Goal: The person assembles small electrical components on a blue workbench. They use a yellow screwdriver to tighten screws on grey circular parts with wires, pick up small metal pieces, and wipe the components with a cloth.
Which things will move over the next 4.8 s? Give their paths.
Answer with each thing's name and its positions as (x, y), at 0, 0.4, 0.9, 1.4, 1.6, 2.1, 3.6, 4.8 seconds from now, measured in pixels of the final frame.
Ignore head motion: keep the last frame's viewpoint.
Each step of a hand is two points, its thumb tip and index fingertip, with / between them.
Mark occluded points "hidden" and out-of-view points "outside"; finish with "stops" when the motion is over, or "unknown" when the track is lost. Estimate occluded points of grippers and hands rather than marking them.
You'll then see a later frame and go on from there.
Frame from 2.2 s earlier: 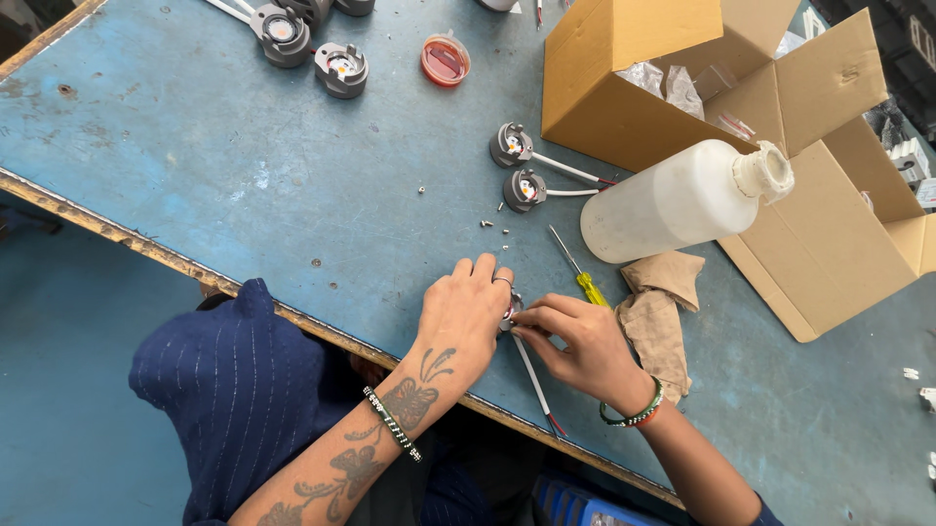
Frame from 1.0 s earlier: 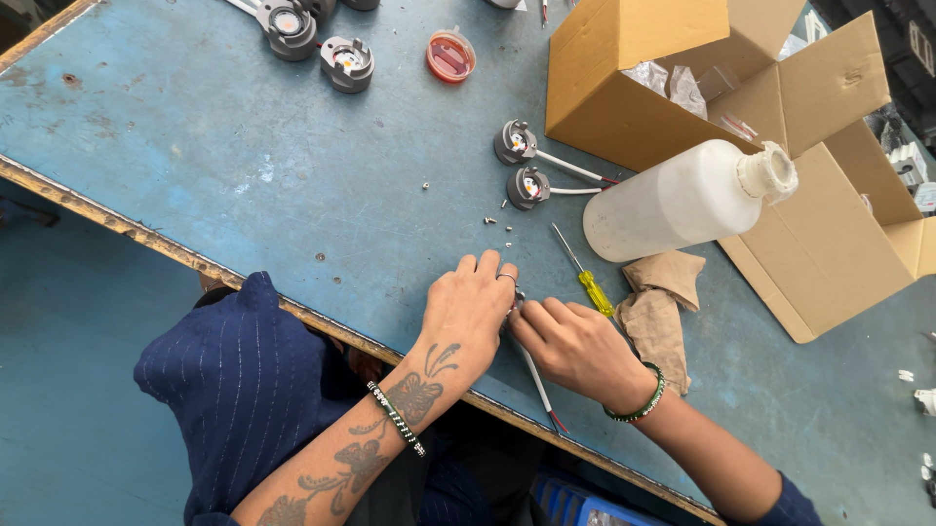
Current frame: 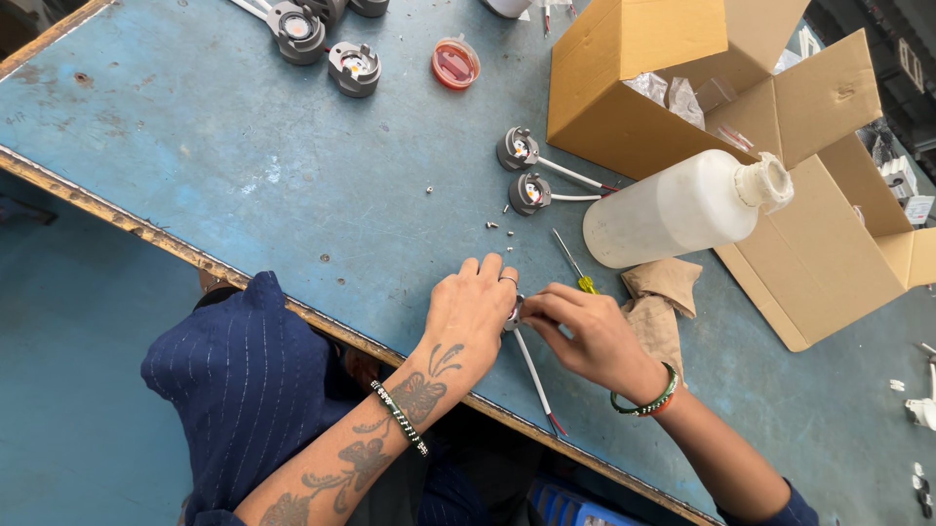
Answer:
right hand: (528, 326)/(523, 313) (525, 326)/(521, 316) (526, 330)/(515, 318) (526, 334)/(522, 320) (526, 334)/(521, 319) (532, 337)/(521, 317) (542, 340)/(532, 321) (652, 334)/(651, 322)

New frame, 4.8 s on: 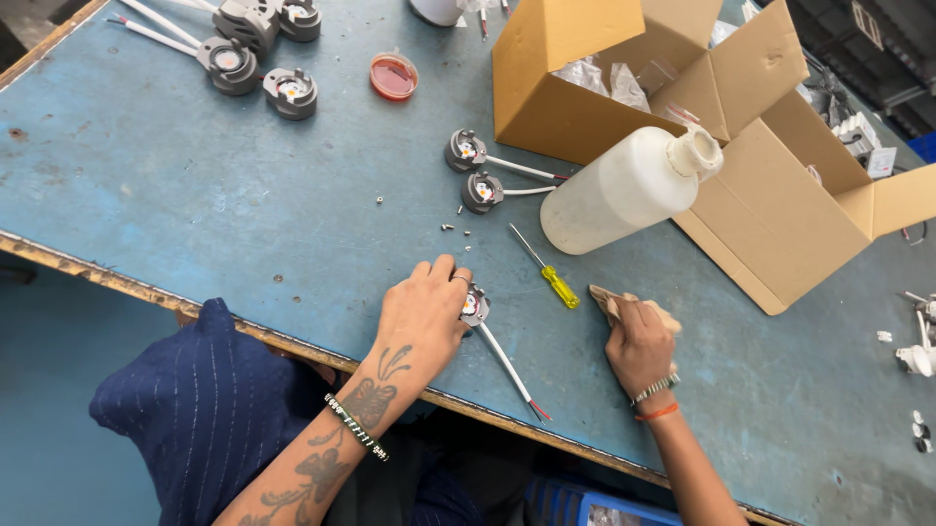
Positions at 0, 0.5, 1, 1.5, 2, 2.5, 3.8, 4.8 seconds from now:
grey round lamp part with white wire: (474, 305) (468, 305) (466, 302) (475, 302) (475, 307) (488, 325) stops
yellow screwdriver: (546, 269) (546, 269) (567, 286) (540, 312) (512, 327) (539, 325) (560, 313) (559, 320)
beige cloth: (622, 307) (622, 288) (606, 287) stops
left hand: (460, 326)/(464, 283) (450, 323)/(466, 276) (456, 320)/(463, 264) (463, 324)/(469, 281) (467, 328)/(469, 283) (469, 321)/(474, 301) stops
right hand: (617, 315)/(614, 304) (577, 310)/(596, 277) (593, 294)/(567, 279) (570, 329)/(528, 306) (557, 333)/(519, 308) (535, 322)/(530, 324) (544, 316)/(547, 306) (552, 320)/(555, 313)

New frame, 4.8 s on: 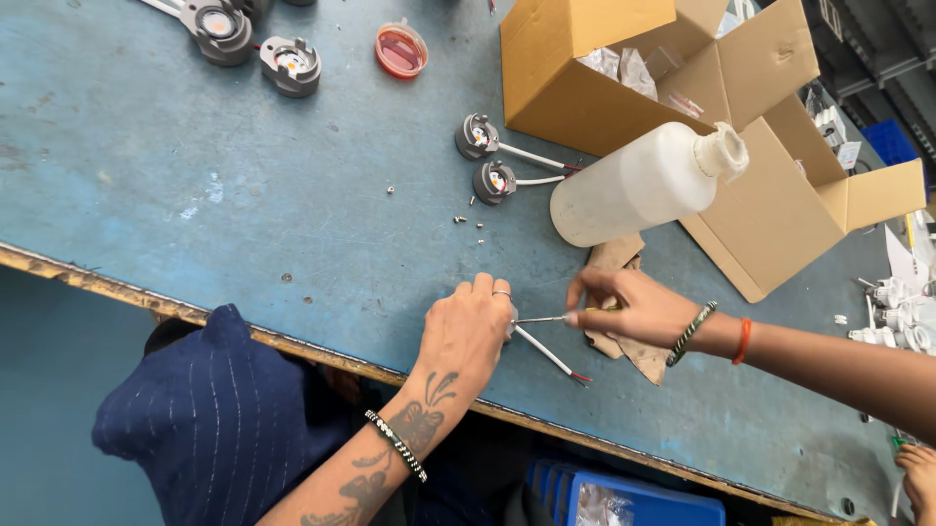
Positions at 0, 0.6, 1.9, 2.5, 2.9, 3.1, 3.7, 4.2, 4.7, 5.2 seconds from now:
grey round lamp part with white wire: (510, 321) (515, 320) (523, 313) (516, 311) (521, 312) (517, 312) (481, 297) (478, 292) (479, 286) (486, 293)
yellow screwdriver: (573, 317) (538, 318) (541, 297) (549, 295) (543, 296) (575, 293) (415, 31) (456, 45) (549, 262) (531, 272)
left hand: (494, 321)/(496, 303) (484, 324)/(493, 304) (485, 317)/(491, 295) (484, 307)/(487, 293) (489, 302)/(489, 291) (487, 311)/(490, 292) (454, 295)/(456, 264) (458, 287)/(454, 263) (466, 284)/(462, 270) (456, 292)/(465, 278)
right hand: (575, 321)/(575, 312) (589, 323)/(550, 305) (566, 308)/(545, 293) (575, 313)/(556, 291) (571, 306)/(549, 290) (579, 292)/(572, 280) (441, 28)/(411, 23) (483, 50)/(455, 40) (597, 271)/(533, 260) (579, 286)/(524, 274)

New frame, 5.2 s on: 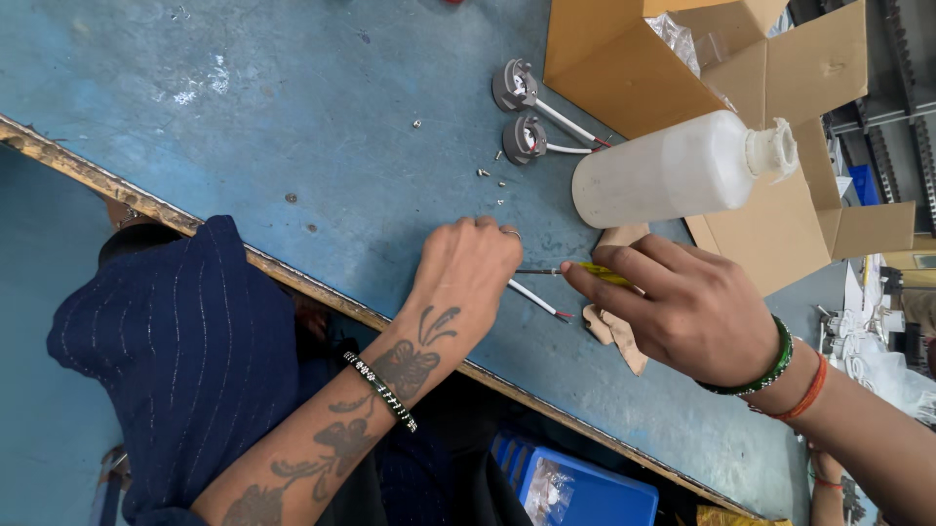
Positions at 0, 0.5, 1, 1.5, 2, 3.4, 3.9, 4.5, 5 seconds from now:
yellow screwdriver: (576, 270) (557, 271) (556, 271) (554, 261) (571, 5) (613, 285) (590, 277) stops
left hand: (476, 271)/(490, 259) (482, 271)/(493, 270) (478, 274)/(490, 273) (478, 273)/(488, 270) (465, 266)/(483, 245) (466, 263)/(500, 215) (467, 269)/(499, 223) stops
right hand: (624, 297)/(571, 271) (600, 310)/(552, 272) (600, 308)/(549, 271) (600, 283)/(550, 254) (621, 41)/(572, 3) (653, 321)/(604, 280) (632, 313)/(583, 272) (627, 310)/(575, 270) (626, 311)/(573, 271)

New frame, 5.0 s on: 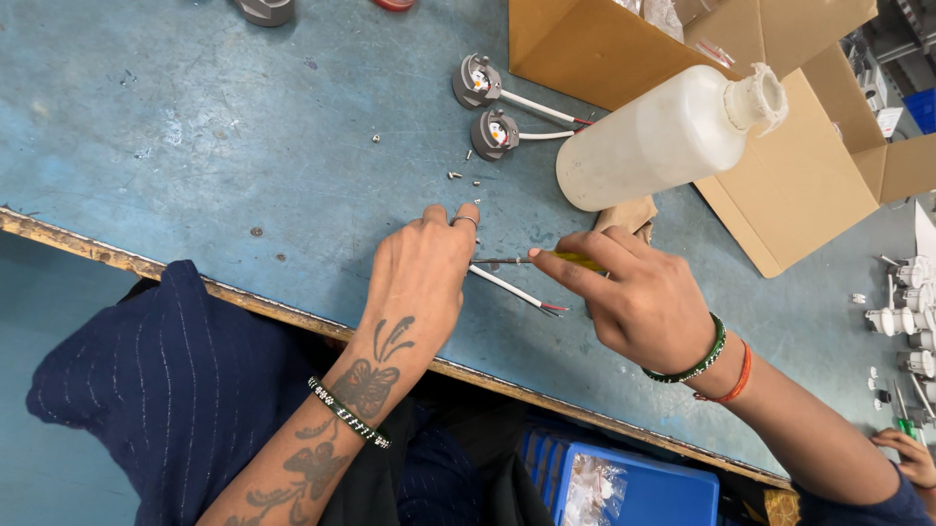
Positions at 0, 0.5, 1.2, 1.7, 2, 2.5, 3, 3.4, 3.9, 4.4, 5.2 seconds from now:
grey round lamp part with white wire: (471, 262) (468, 260) (460, 252) (460, 252) (459, 252) (461, 252) (464, 265) (469, 264) (470, 262) (473, 263) (478, 281)
yellow screwdriver: (547, 259) (547, 260) (545, 260) (544, 267) (540, 265) (550, 263) (545, 261) (544, 275) (540, 249) (524, 279) (515, 281)
left hand: (438, 268)/(459, 223) (437, 265)/(455, 216) (432, 264)/(445, 229) (429, 257)/(443, 224) (429, 260)/(442, 224) (430, 262)/(441, 230) (435, 268)/(448, 243) (440, 272)/(450, 246) (441, 267)/(449, 246) (445, 266)/(450, 250) (471, 287)/(483, 244)
right hand: (598, 286)/(533, 255) (596, 290)/(532, 257) (592, 283)/(531, 256) (589, 292)/(531, 263) (585, 292)/(526, 260) (595, 290)/(537, 258) (587, 294)/(528, 258) (599, 301)/(534, 267) (562, 254)/(551, 243) (575, 280)/(522, 264) (573, 276)/(528, 264)

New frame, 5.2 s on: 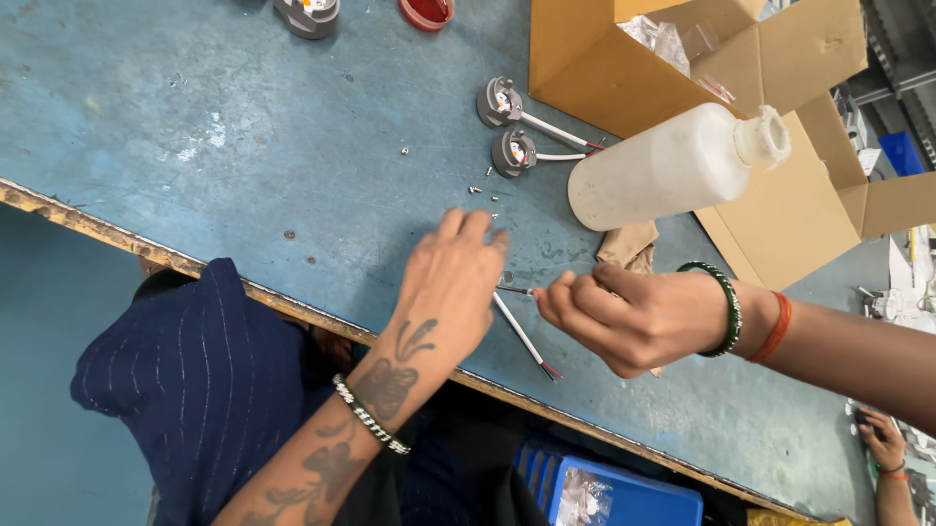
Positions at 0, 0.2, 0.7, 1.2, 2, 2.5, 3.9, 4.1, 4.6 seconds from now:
grey round lamp part with white wire: (494, 291) (511, 305) (492, 290) (512, 306) (516, 305) stops
yellow screwdriver: (535, 292) (527, 277) (554, 275) (583, 296) (571, 317) (577, 308) (555, 306) (562, 306) (565, 304)
left hand: (487, 296)/(501, 256) (527, 286)/(536, 267) (508, 285)/(523, 249) (505, 329)/(501, 279) (508, 333)/(508, 303) (508, 330)/(507, 303) stops
right hand: (590, 291)/(550, 277) (578, 292)/(544, 268) (569, 277)/(569, 286) (594, 301)/(584, 294) (621, 317)/(579, 296) (587, 309)/(581, 322) (610, 309)/(561, 284) (605, 309)/(561, 278) (608, 304)/(570, 288)

